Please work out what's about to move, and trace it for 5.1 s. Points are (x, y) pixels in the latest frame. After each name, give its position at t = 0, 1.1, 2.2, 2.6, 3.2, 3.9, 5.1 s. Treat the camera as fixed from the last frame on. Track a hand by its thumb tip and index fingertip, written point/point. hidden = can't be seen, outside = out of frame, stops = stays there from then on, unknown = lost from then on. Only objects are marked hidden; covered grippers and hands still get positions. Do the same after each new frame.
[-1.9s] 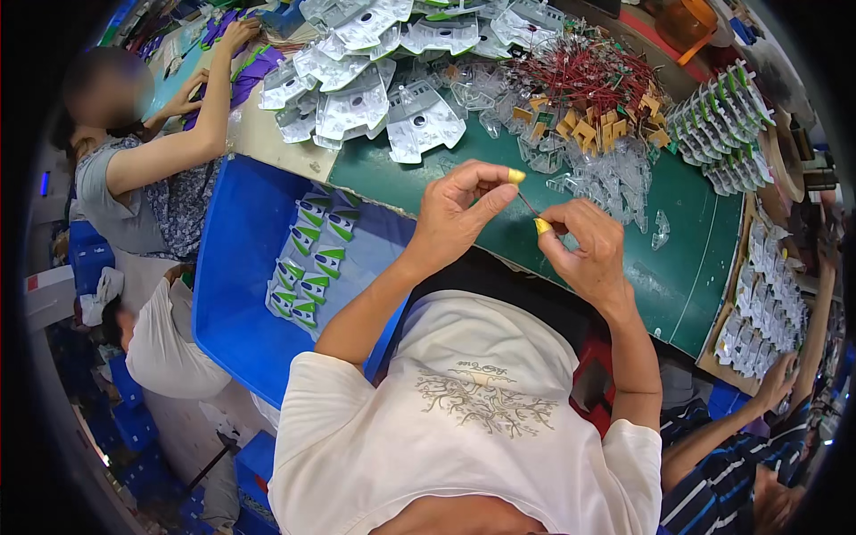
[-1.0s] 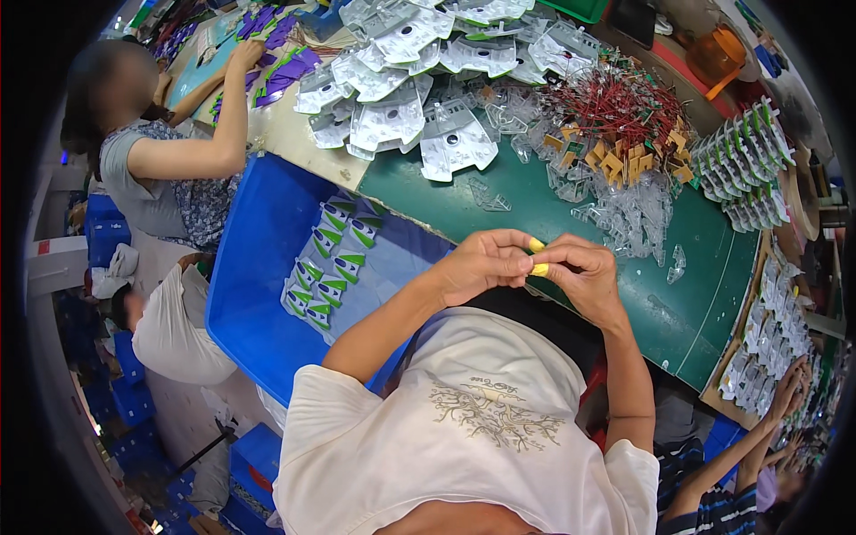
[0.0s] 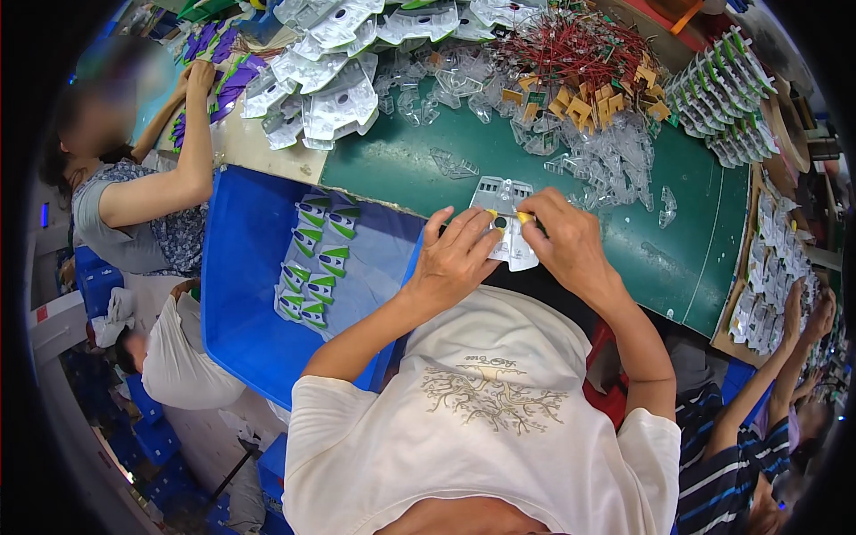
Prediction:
white plastic toy shell: (504, 222) (517, 236) (522, 235) (523, 236) (524, 242) (663, 217) hidden
red LED wire with circuit board: (515, 218) hidden hidden hidden (516, 260) hidden hidden
clear plastic lens: (453, 165) (452, 166) (525, 203) hidden hidden hidden hidden
left hand: (491, 260)/(497, 238) (455, 195)/(459, 176) (508, 228)/(515, 185) (512, 230)/(539, 191) (511, 227)/(536, 185) (510, 201)/(523, 171) (531, 209)/(531, 194)
right hand: (528, 221)/(526, 212) (547, 237)/(533, 222) (547, 243)/(547, 227) (550, 242)/(548, 233) (541, 269)/(532, 252) (679, 251)/(683, 243) (577, 59)/(579, 52)

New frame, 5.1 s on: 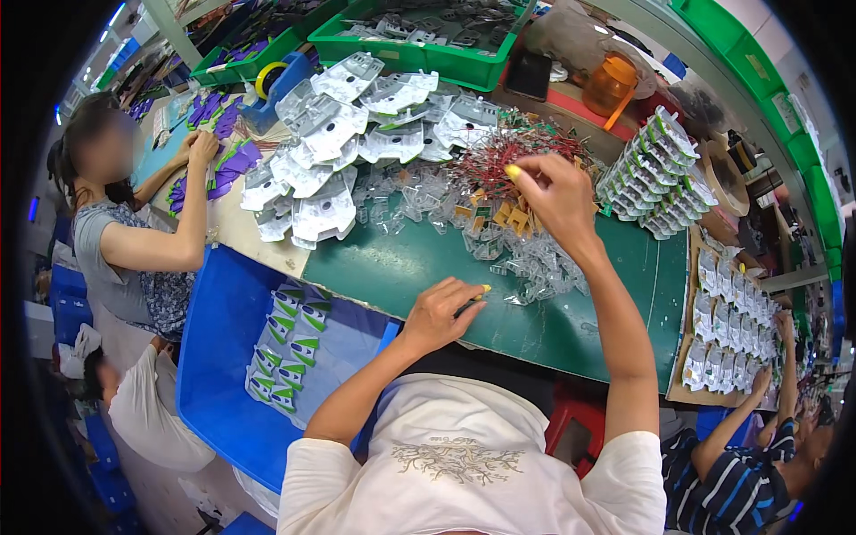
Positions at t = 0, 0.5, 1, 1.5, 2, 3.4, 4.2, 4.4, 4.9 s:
red LED wire with circuit board: (508, 174) (550, 159) (511, 261) (510, 276) (499, 286) (538, 347) hidden hidden hidden
left hand: (481, 305)/(481, 292) (481, 307)/(482, 297) (490, 263)/(490, 245) (499, 282)/(498, 262) (492, 295)/(500, 276) (506, 374)/(517, 355) (511, 369)/(517, 350) (510, 309)/(519, 296) (501, 305)/(519, 293)
right hand: (518, 173)/(520, 166) (564, 130)/(550, 132) (528, 272)/(524, 266) (521, 284)/(511, 272) (504, 296)/(496, 286) (547, 356)/(549, 347) (534, 353)/(533, 342) (540, 357)/(534, 343) (547, 361)/(541, 347)

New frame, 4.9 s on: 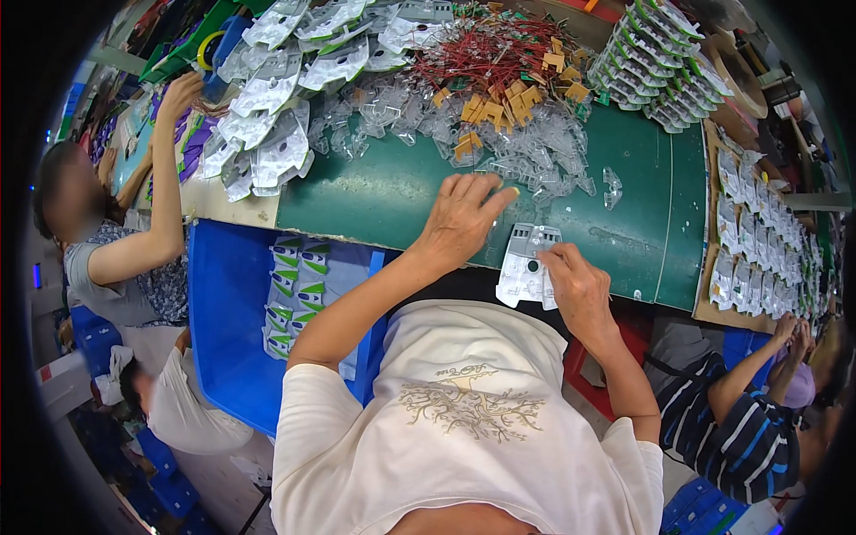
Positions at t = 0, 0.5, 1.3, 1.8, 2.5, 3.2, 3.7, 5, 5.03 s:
white plastic toy shell: (530, 266) (533, 264) (540, 266) (547, 272) (547, 274) (660, 163) stops
clear plastic lens: (508, 195) (538, 234) (547, 239) hidden hidden hidden hidden hidden hidden
left hand: (491, 212)/(509, 196) (504, 255)/(521, 237) (525, 259)/(543, 229) (519, 261)/(561, 228) (522, 259)/(556, 226) (503, 259)/(514, 232) (514, 233)/(527, 221) (475, 224)/(481, 198) (478, 221)/(483, 193)
right hand: (555, 272)/(545, 257) (560, 270)/(548, 252) (554, 284)/(560, 259) (567, 301)/(555, 285) (569, 292)/(576, 279) (679, 194)/(681, 186) (578, 229)/(577, 207) (532, 197)/(533, 181) (532, 200)/(534, 184)

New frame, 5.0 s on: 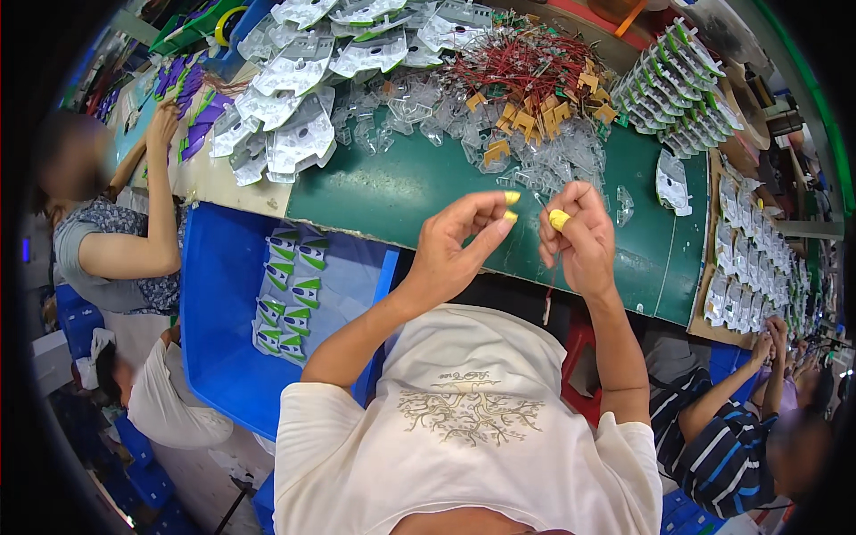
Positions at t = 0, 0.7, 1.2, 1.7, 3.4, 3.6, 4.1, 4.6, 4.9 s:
white plastic toy shell: hidden hidden (290, 62) (306, 50) (489, 254) (491, 256) (494, 259) stops
red LED wire with circuit board: (550, 261) (527, 222) (504, 211) (558, 216) hidden hidden hidden hidden hidden
clear plastic lens: hidden hidden hidden hidden (434, 171) (432, 179) (498, 224) (500, 225) hidden
left hand: (503, 229)/(510, 202) (515, 227)/(513, 214) (499, 209)/(503, 202) (315, 28)/(316, 10) (423, 188)/(428, 170) (421, 212)/(432, 194) (467, 253)/(485, 237) (481, 252)/(489, 239) (486, 251)/(499, 219)
right hand: (558, 213)/(561, 198) (537, 234)/(535, 220) (510, 221)/(507, 214) (559, 225)/(559, 219) (516, 256)/(505, 246) (519, 255)/(507, 244) (521, 256)/(507, 244) (520, 245)/(521, 236) (518, 271)/(520, 247)

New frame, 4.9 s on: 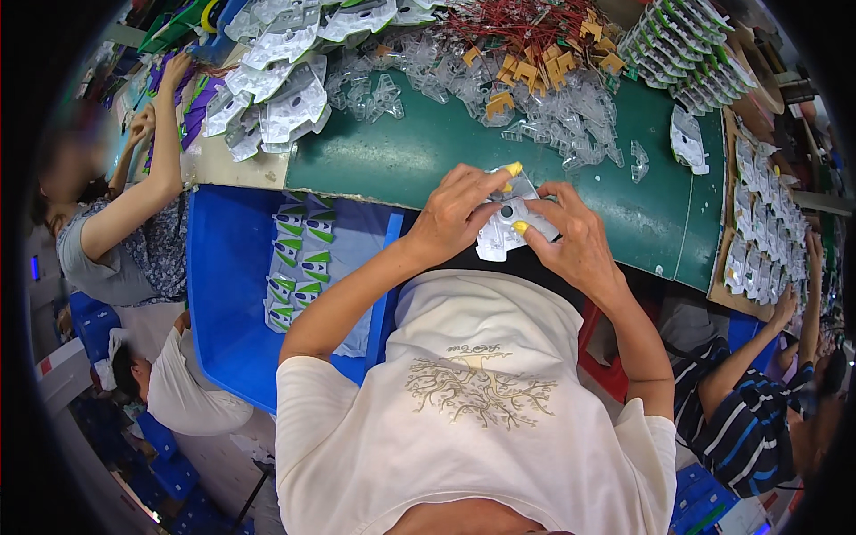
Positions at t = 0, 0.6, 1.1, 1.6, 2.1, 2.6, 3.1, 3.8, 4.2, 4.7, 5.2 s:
white plastic toy shell: (508, 217) (510, 217) (509, 216) (506, 216) (572, 186) (687, 141) (694, 140) stops
red LED wire with circuit board: hidden hidden (522, 272) (496, 239) (558, 210) hidden hidden hidden hidden hidden hidden
red LED wire with circuit board: hidden hidden hidden hidden hidden hidden (604, 44) (574, 76) (549, 159) (544, 167) (532, 168)
left hand: (496, 212)/(508, 176) (496, 213)/(525, 169) (495, 213)/(524, 167) (488, 208)/(519, 164) (473, 178)/(483, 150) (489, 187)/(495, 169) (497, 190)/(498, 175) (494, 181)/(495, 159) (520, 153)/(523, 130) (528, 172)/(528, 156) (530, 176)/(524, 153)
right hand: (531, 231)/(531, 206) (540, 241)/(528, 227) (536, 249)/(527, 239) (542, 259)/(531, 232) (614, 215)/(620, 203) (709, 174)/(713, 170) (616, 50)/(618, 49) (597, 86)/(579, 64) (575, 173)/(565, 151) (554, 178)/(543, 161) (544, 182)/(537, 170)

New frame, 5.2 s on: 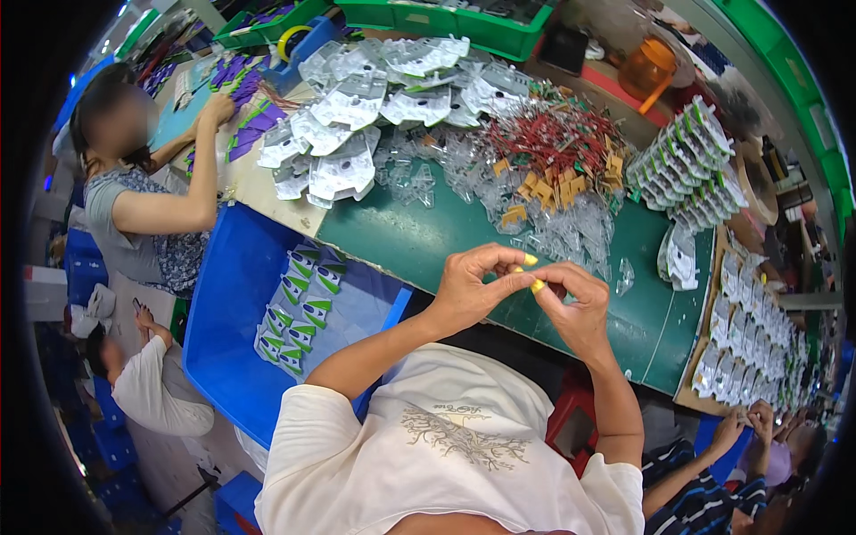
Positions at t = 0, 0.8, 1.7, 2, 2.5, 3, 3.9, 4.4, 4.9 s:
white plastic toy shell: (427, 56) (397, 58) (475, 283) (473, 284) (484, 293) (485, 296) (489, 300) (492, 299) (498, 299)
red LED wire with circuit board: (531, 274) (563, 281) hidden hidden hidden hidden hidden hidden hidden
clear plastic lens: hidden hidden hidden (421, 179) (429, 234) (483, 267) hidden hidden hidden
left hand: (528, 281)/(527, 260) (405, 74)/(418, 58) (464, 309)/(463, 293) (435, 195)/(427, 167) (427, 240)/(423, 229) (446, 289)/(458, 273) (475, 292)/(493, 253) (478, 295)/(501, 257) (478, 288)/(504, 250)
right hand: (538, 287)/(535, 277) (565, 278)/(566, 273) (495, 287)/(489, 275) (500, 287)/(490, 275) (509, 295)/(496, 283) (512, 297)/(497, 284) (506, 315)/(507, 290) (511, 330)/(505, 314) (541, 321)/(545, 303)

